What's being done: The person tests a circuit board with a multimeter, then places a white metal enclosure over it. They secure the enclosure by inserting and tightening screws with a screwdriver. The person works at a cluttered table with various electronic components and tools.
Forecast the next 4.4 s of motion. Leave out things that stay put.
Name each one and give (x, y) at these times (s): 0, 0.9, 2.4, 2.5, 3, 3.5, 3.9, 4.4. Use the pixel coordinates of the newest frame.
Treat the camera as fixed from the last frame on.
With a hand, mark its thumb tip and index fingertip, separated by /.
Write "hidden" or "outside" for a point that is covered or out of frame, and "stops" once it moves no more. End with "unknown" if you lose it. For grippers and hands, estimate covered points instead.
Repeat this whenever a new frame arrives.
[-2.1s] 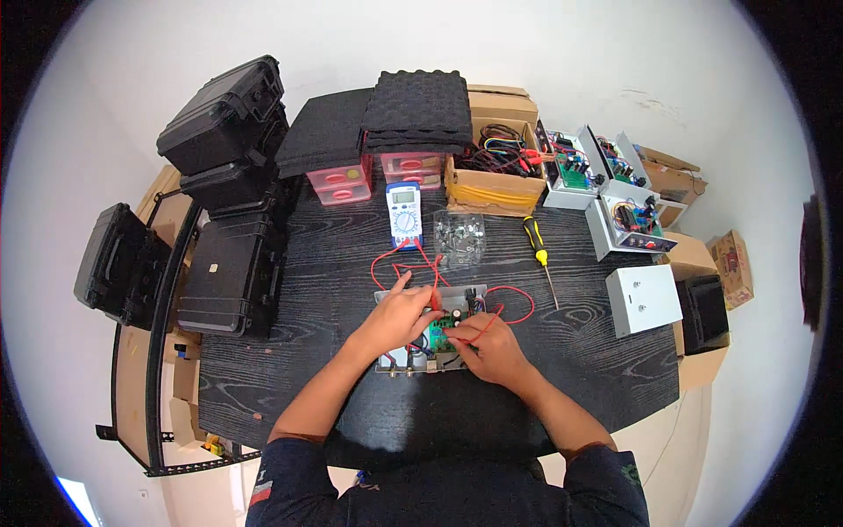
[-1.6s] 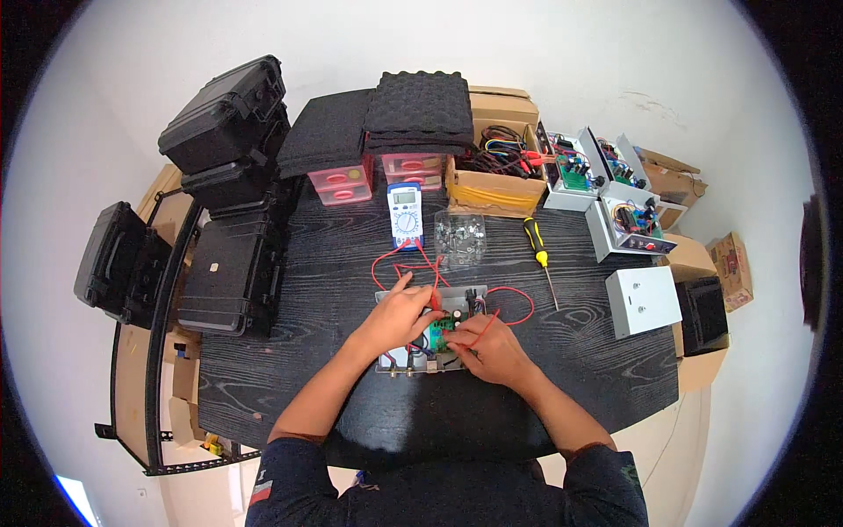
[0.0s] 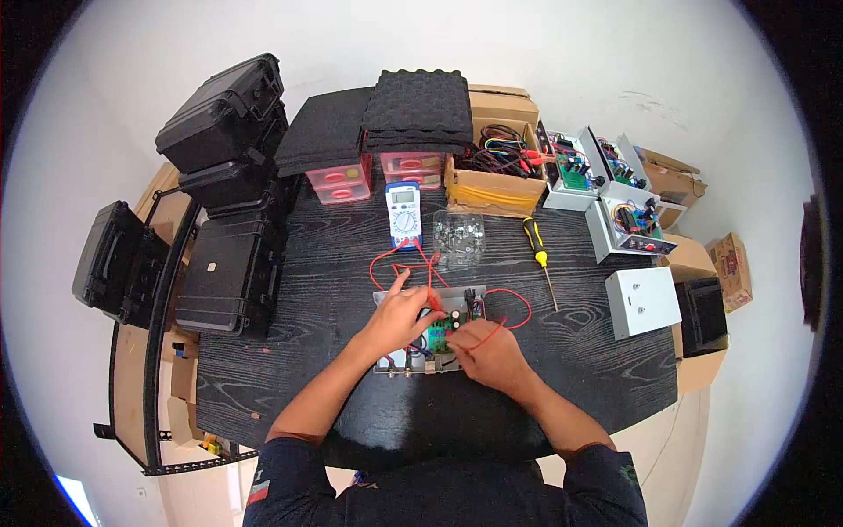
left hand: (438, 317)/(436, 305) (439, 316)/(437, 304) (438, 316)/(436, 307) (438, 315)/(436, 307) (430, 327)/(426, 318) (432, 332)/(427, 324) stops

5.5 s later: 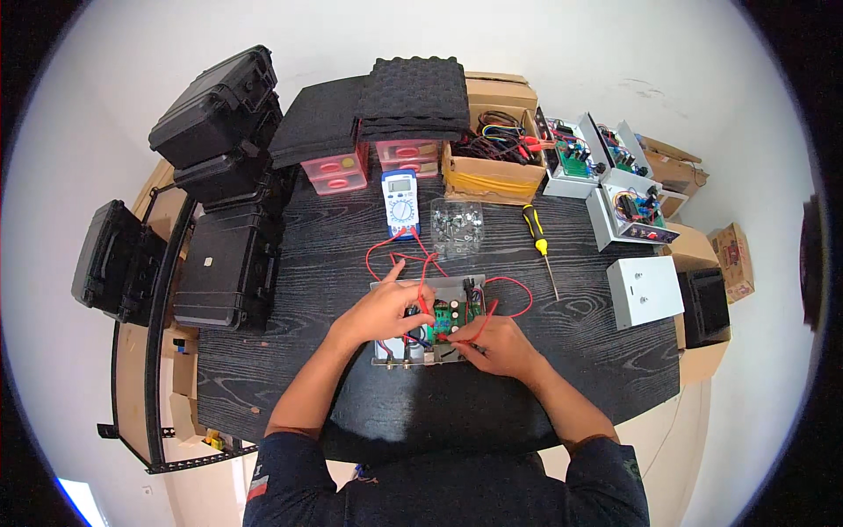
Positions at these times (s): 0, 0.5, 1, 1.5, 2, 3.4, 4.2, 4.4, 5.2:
red multimeter probe: (460, 341) (461, 340) (460, 340) (461, 340) (463, 343) (468, 356) stops

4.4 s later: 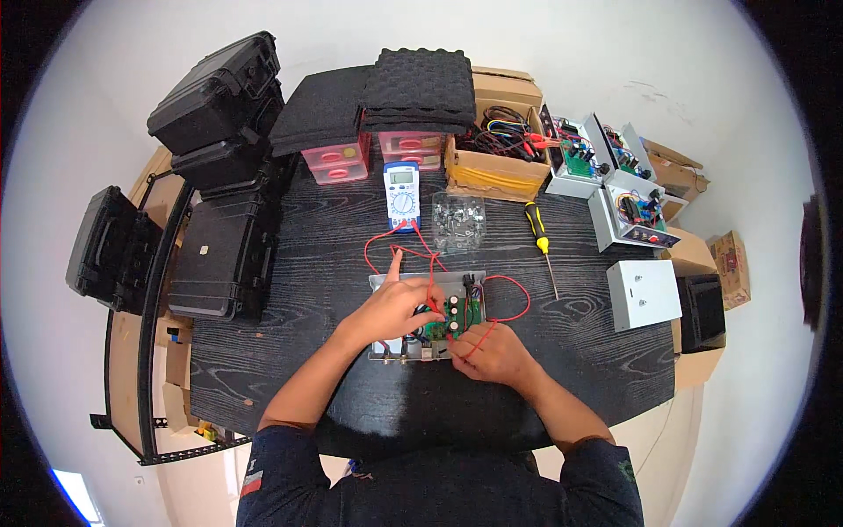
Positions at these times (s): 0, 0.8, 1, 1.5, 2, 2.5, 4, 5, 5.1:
red multimeter probe: (433, 304) (434, 302) (435, 301) (370, 220) (370, 231) (378, 247) hidden (406, 246) (406, 246)
red multimeter probe: (466, 353) (464, 351) (465, 355) (514, 233) (490, 216) stops
white metal enclosure cover: (644, 292) (644, 292) (644, 292) (644, 292) (644, 292) (644, 292) (566, 293) (441, 283) (437, 283)
left hand: (440, 319)/(438, 307) (440, 318)/(438, 309) (440, 318)/(437, 307) (376, 238)/(374, 213) (376, 240)/(368, 219) (367, 253)/(366, 218) (455, 319)/(466, 279) (375, 290)/(382, 262) (373, 291)/(379, 264)
right hand: (453, 355)/(457, 351) (451, 354)/(453, 347) (455, 353)/(456, 348) (520, 216)/(523, 224) (489, 199)/(496, 211) (609, 245)/(608, 239) (574, 336)/(594, 311) (498, 300)/(505, 260) (494, 300)/(498, 263)

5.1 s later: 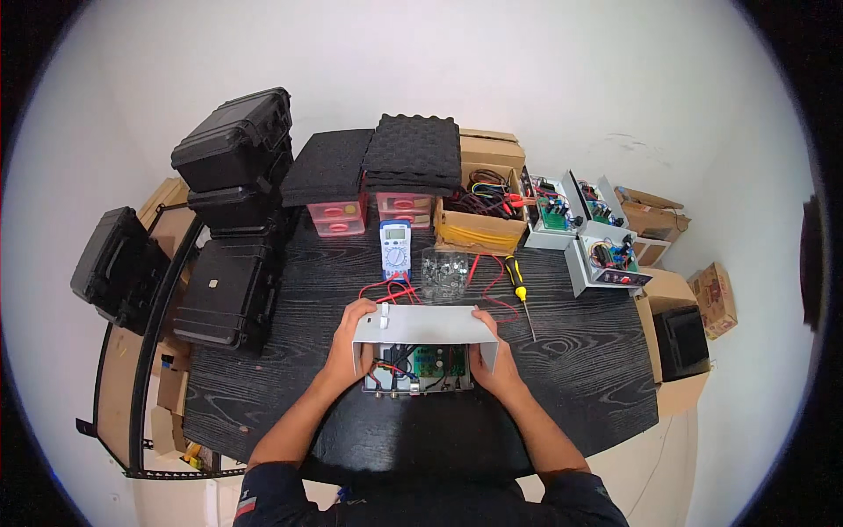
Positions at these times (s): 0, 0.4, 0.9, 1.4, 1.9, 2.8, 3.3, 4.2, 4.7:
white metal enclosure cover: (424, 325) (418, 327) (417, 336) (423, 335) (422, 344) (421, 346) (420, 349) (420, 353) (420, 356)
left hand: (367, 332)/(374, 308) (366, 333)/(371, 312) (383, 348)/(372, 312) (378, 348)/(374, 311) (382, 359)/(374, 317) (372, 392)/(372, 317) (370, 399)/(373, 319) (375, 396)/(375, 324) (379, 389)/(372, 320)
right hand: (476, 342)/(479, 308) (471, 344)/(471, 313) (470, 348)/(469, 318) (476, 345)/(473, 318) (467, 356)/(470, 326) (473, 380)/(466, 328) (471, 404)/(467, 327) stops

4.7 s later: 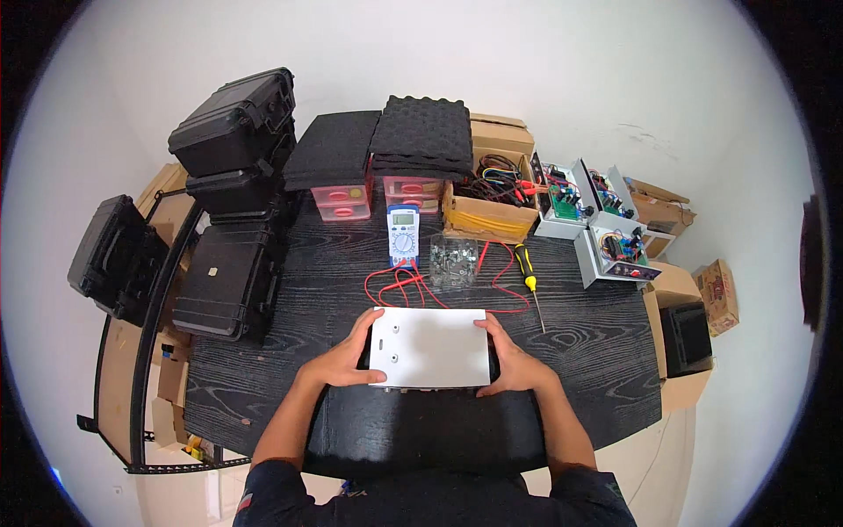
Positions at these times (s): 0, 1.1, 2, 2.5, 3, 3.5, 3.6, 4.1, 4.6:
white metal enclosure cover: (429, 348) (428, 348) (434, 347) (461, 305) (451, 309) (460, 325) (457, 324) (447, 305) (448, 305)
metal chassis with green circuit board: (429, 389) (429, 389) (469, 374) (487, 366) (466, 365) (473, 383) (471, 382) (460, 366) (466, 372)
left hand: (385, 381)/(379, 309) (383, 396)/(380, 308) (430, 390)/(444, 312) (451, 367)/(434, 274) (445, 370)/(426, 285) (447, 381)/(435, 298) (447, 380)/(433, 295) (443, 369)/(419, 274) (451, 358)/(477, 303)
right hand: (479, 397)/(475, 320) (477, 395)/(471, 323) (474, 393)/(478, 313) (471, 370)/(487, 320) (448, 374)/(459, 328) (450, 386)/(464, 339) (450, 385)/(462, 338) (448, 372)/(459, 331) (447, 373)/(458, 329)

